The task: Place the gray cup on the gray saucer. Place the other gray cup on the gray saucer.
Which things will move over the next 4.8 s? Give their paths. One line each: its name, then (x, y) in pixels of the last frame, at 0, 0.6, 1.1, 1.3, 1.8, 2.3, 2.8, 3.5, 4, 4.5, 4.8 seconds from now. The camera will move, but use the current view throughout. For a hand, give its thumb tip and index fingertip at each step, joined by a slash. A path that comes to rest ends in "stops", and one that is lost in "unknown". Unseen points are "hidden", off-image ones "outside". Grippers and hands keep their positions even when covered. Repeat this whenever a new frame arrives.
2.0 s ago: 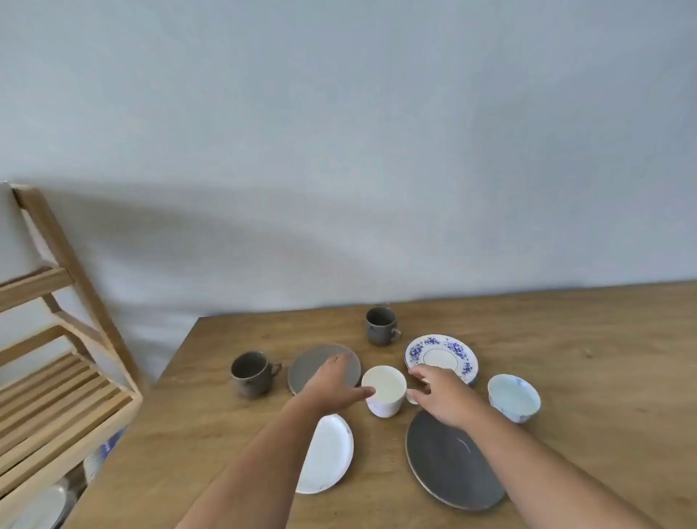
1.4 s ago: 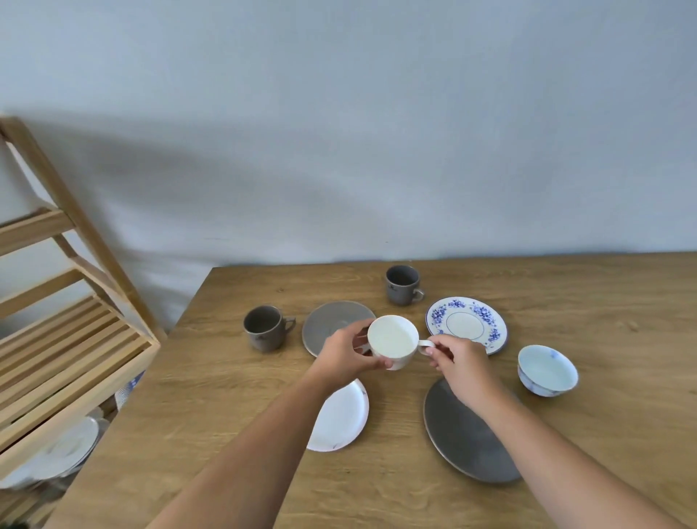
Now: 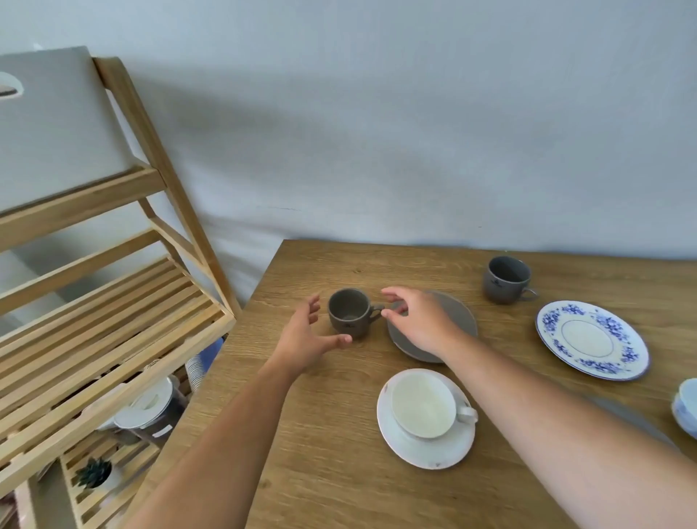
gray cup: (350, 313) (383, 288) (434, 307) stops
darker gray cup: (506, 279) (506, 279) (506, 279) (506, 279) (506, 279) (507, 278) (562, 285) (636, 440) (637, 448) stops
left hand: (353, 341)/(319, 295) (382, 312)/(368, 277) (434, 330)/(422, 294) (432, 332)/(421, 296) (464, 295)/(439, 247) (494, 297)/(495, 261) (578, 309)/(548, 265) (666, 496)/(642, 421) (652, 498)/(635, 424) outside/(682, 349) (676, 423)/(679, 367)
right hand: (383, 309)/(380, 286) (409, 289)/(401, 285) (462, 309)/(454, 299) (462, 310)/(454, 299) (535, 280)/(529, 280) (527, 298)/(525, 295) (606, 306)/(598, 293) (696, 473)/(686, 452) outside/(691, 452) outside outside

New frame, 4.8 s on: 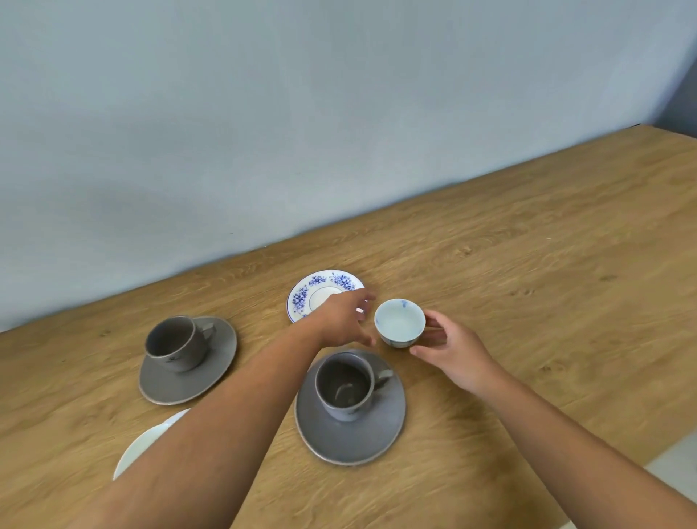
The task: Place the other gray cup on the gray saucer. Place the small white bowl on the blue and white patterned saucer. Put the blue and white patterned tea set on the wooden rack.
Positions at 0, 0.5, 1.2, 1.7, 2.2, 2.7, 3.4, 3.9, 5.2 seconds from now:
small white bowl: (400, 323) (363, 280) (323, 286) (323, 289) (311, 277) (142, 293) outside outside outside
blue and white patterned saucer: (325, 298) (325, 298) (325, 298) (325, 298) (318, 293) (160, 315) outside outside outside
left hand: (376, 345)/(375, 298) (356, 304)/(352, 271) (324, 306)/(312, 277) (290, 312)/(274, 311) (285, 310)/(286, 307) (103, 352)/(110, 347) outside outside outside
right hand: (409, 353)/(413, 315) (376, 303)/(371, 269) (336, 301)/(329, 271) (367, 286)/(368, 281) (352, 283)/(349, 279) (206, 295)/(206, 290) outside outside outside

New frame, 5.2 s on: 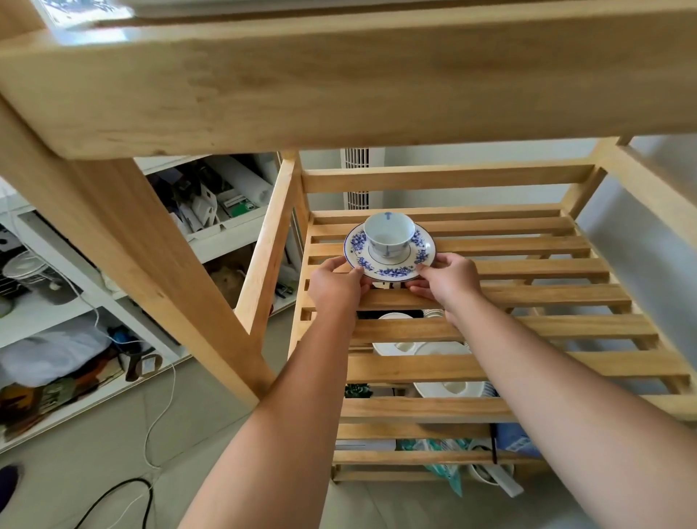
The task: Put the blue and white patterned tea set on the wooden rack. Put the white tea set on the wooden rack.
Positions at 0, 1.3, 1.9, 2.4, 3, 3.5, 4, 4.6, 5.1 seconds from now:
white cup: hidden hidden hidden hidden (611, 407) (524, 298) (521, 262) (515, 244) (512, 227)
white saucer: hidden hidden hidden hidden (598, 434) (518, 318) (516, 280) (512, 259) (509, 243)

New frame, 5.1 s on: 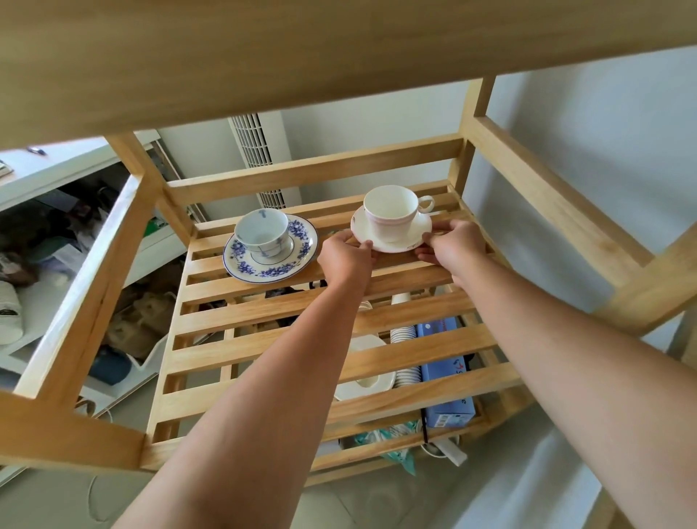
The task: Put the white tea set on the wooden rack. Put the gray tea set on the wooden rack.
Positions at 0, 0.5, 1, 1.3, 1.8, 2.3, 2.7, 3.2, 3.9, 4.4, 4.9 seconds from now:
gray cup: hidden hidden hidden hidden hidden outside (636, 443) (300, 328) (277, 320) stops
gray saucer: hidden hidden hidden hidden outside outside (605, 483) (295, 359) (275, 347) (268, 349) (268, 349)
left hand: (365, 240)/(353, 231) (482, 305)/(484, 284) unknown
right hand: (427, 233)/(429, 224) (573, 309)/(571, 296) unknown

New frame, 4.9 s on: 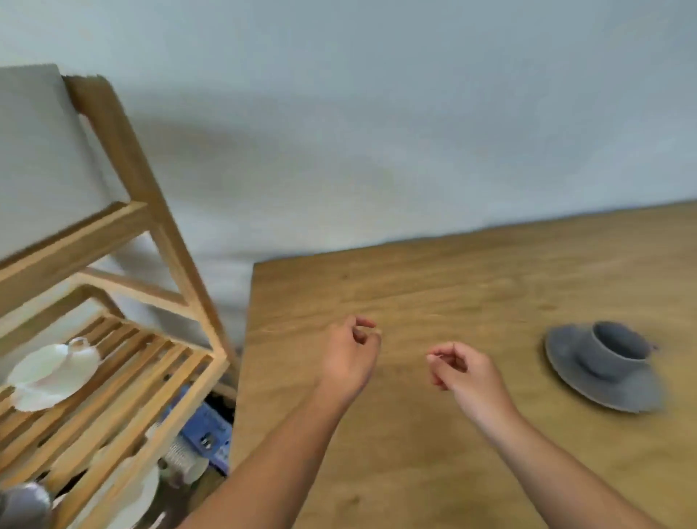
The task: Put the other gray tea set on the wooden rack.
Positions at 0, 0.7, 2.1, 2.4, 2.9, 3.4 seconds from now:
darker gray cup: (613, 350) (606, 350) (173, 398) (117, 413) (107, 394) (109, 389)
darker gray saucer: (603, 369) (598, 370) (186, 420) (134, 430) (122, 409) (125, 404)
left hand: (373, 335)/(377, 331) (555, 351)/(544, 346) (125, 448)/(122, 436) (71, 464)/(68, 456) (74, 446)/(76, 440) (78, 437)/(62, 437)
right hand: (429, 361)/(427, 362) (648, 370)/(652, 371) (227, 386)/(225, 386) (169, 397)/(174, 389) (154, 379)/(159, 374) (155, 371)/(157, 370)

